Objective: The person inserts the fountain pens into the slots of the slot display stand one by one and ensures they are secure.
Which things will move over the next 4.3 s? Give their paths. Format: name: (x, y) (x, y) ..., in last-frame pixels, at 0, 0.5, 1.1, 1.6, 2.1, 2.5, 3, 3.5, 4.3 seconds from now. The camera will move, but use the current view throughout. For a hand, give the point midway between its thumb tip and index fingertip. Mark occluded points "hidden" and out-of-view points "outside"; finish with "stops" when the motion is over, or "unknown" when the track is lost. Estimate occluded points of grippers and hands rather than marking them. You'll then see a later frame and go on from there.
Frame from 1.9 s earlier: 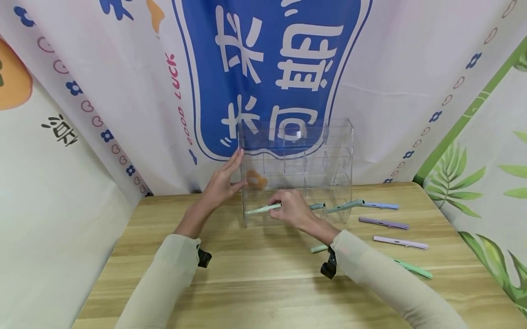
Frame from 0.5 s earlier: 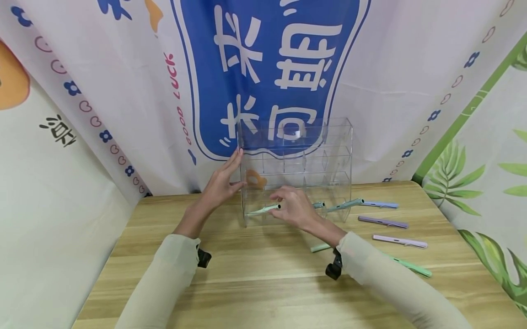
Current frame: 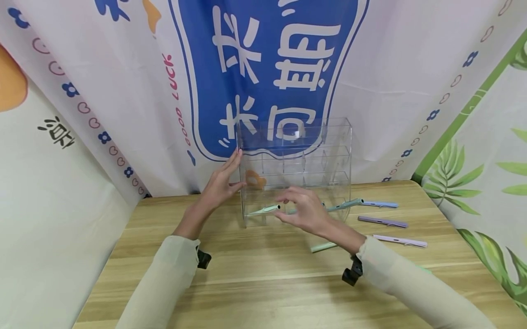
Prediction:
right hand: (268, 208) (281, 215) (299, 226) (313, 236) (328, 242) (333, 245) stops

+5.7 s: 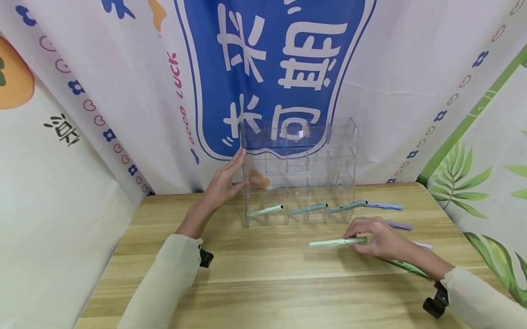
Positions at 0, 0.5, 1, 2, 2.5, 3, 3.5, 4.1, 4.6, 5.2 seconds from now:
pale mint fountain pen: (338, 242) (343, 236) (352, 221) (361, 190) (364, 179) (360, 176) (356, 177) (352, 177) stops
right hand: (339, 243) (345, 238) (354, 223) (363, 193) (363, 181) (360, 177) (354, 176) (349, 177) (347, 177) (345, 176)

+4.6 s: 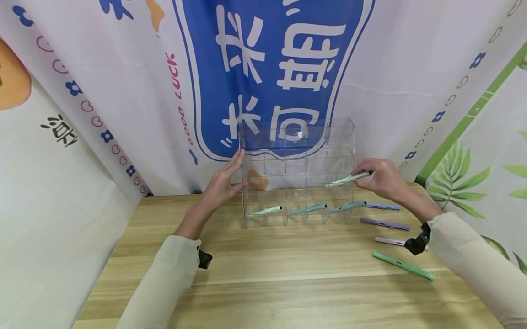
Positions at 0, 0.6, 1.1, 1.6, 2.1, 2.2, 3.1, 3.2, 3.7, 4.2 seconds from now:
right hand: (345, 178) (343, 177) (345, 176) (358, 178) (370, 185) (372, 187) (386, 219) (387, 223) (388, 242) (393, 256)

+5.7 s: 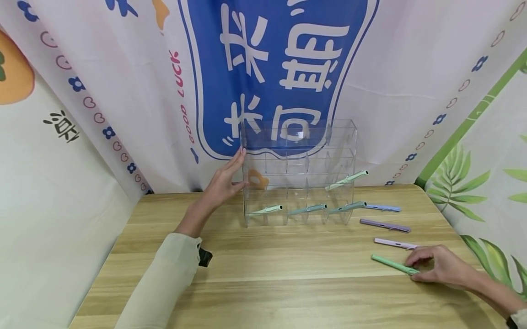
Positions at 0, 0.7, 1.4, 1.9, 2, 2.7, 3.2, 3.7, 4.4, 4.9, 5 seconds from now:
bright green fountain pen: (402, 268) (401, 268) (399, 259) (398, 248) (398, 245) (392, 225) (380, 212) (365, 201) (346, 187) (333, 180) (330, 180)
right hand: (400, 272) (399, 271) (396, 261) (396, 248) (397, 245) (393, 226) (380, 213) (366, 203) (345, 187) (331, 181) (328, 180)

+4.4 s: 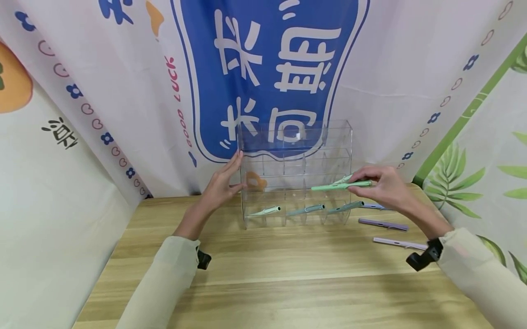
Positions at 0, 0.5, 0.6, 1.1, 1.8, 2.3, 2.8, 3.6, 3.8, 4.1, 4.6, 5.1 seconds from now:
bright green fountain pen: (342, 186) (329, 180) (326, 180) (315, 179) (309, 182) stops
right hand: (341, 187) (328, 181) (325, 180) (313, 180) (305, 182) (302, 184) (302, 182) (300, 182) (300, 183) (303, 181) (311, 176) (326, 180)

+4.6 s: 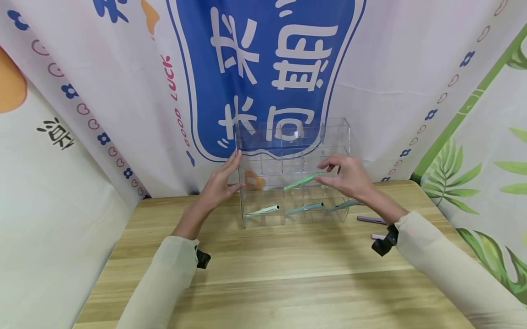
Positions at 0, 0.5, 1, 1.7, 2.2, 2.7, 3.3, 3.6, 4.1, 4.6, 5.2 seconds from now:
pale lilac fountain pen: (380, 237) (380, 237) (380, 237) (380, 237) (380, 237) (380, 237) (380, 237) (380, 237) (389, 237) stops
right hand: (310, 174) (325, 178) (341, 185) (366, 200) (376, 214) (386, 226) (397, 238) stops

